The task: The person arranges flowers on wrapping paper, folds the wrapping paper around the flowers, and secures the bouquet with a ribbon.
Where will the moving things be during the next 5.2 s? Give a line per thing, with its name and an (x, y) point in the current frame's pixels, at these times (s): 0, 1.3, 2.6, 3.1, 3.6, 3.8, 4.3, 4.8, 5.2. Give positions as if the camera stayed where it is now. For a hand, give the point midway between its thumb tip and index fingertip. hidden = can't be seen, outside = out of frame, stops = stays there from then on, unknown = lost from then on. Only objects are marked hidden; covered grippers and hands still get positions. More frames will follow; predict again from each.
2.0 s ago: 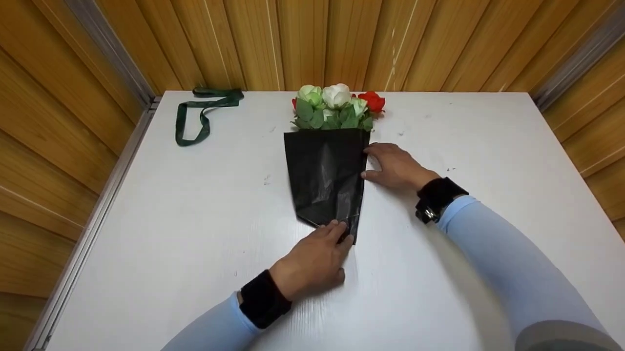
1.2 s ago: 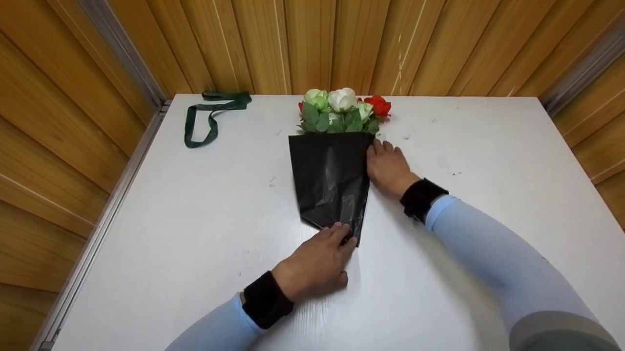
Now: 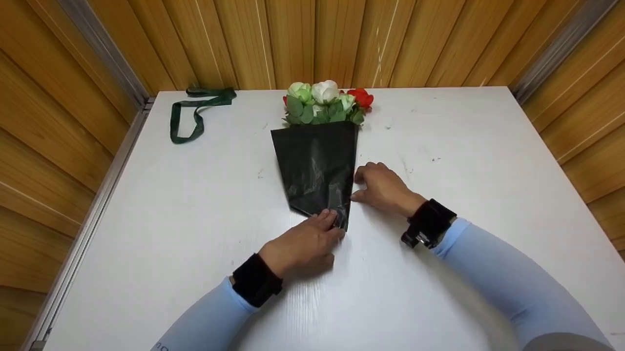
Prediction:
left hand: (341, 246) (296, 225) (328, 205) (332, 205) (335, 203) (337, 203) (335, 203) (343, 222) (342, 226)
right hand: (359, 195) (338, 228) (357, 195) (356, 204) (355, 198) (355, 194) (356, 191) (355, 199) (361, 221)

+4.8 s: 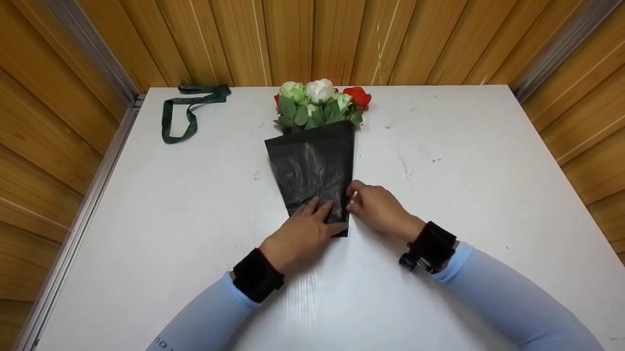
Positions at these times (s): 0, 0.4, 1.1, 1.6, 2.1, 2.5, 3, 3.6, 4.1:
left hand: (342, 231) (341, 236) (340, 237) (340, 236) (337, 234) (314, 204) (301, 192) (272, 152) (278, 156)
right hand: (354, 206) (360, 230) (356, 203) (358, 174) (362, 149) (357, 154) (322, 181) unknown

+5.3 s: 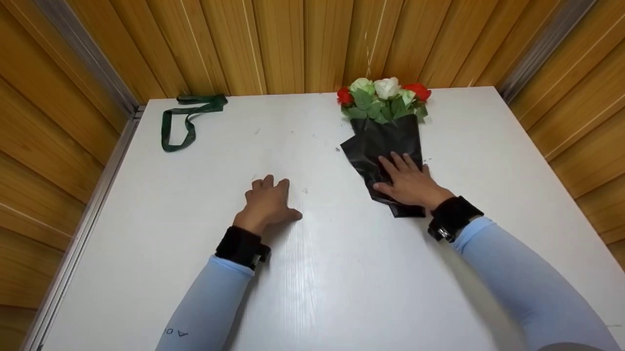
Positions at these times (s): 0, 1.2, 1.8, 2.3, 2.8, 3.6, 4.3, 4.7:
flower bouquet wrapped in black paper: (389, 147) (401, 144) stops
left hand: (301, 203) (299, 203) (299, 202) (300, 201) (300, 201) (300, 201) (298, 202) (271, 192)
right hand: (385, 173) (387, 172) (389, 175) (393, 170) (389, 169) (353, 184) (342, 196) (342, 192)

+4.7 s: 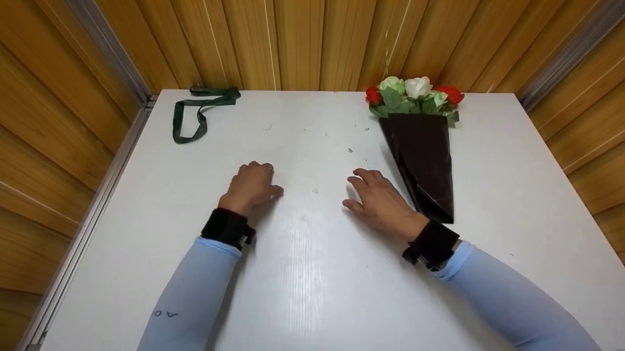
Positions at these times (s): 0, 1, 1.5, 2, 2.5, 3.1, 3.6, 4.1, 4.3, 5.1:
dark green ribbon: (200, 115) (202, 117) (220, 128) (227, 145) (271, 168) (327, 213) (327, 228) (332, 233) (333, 236) (347, 237)
left hand: (280, 190) (214, 150) (226, 163) (241, 174) (315, 207) (328, 216) (313, 231) (285, 237) (267, 240) (238, 241)
right hand: (353, 195) (353, 198) (352, 200) (350, 202) (331, 208) (337, 225) (359, 232) (398, 241) (411, 241) (462, 246)

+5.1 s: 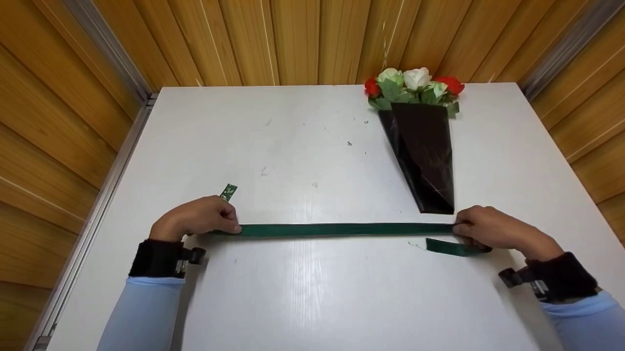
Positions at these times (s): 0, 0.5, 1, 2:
dark green ribbon: (346, 229) (356, 220) stops
left hand: (238, 235) (228, 230) (223, 227) (265, 227)
right hand: (462, 236) (498, 224) unknown

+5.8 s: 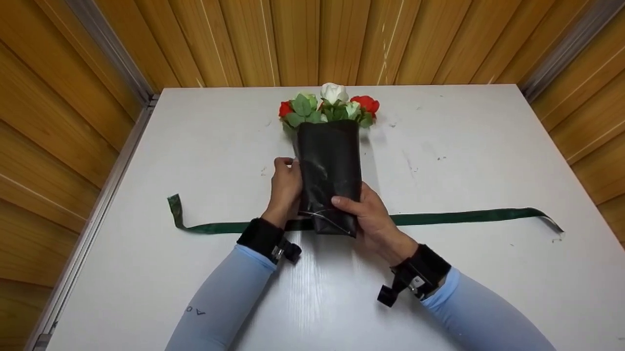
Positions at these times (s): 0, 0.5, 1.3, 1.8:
flower bouquet wrapped in black paper: hidden (330, 163) (339, 173) (345, 175)

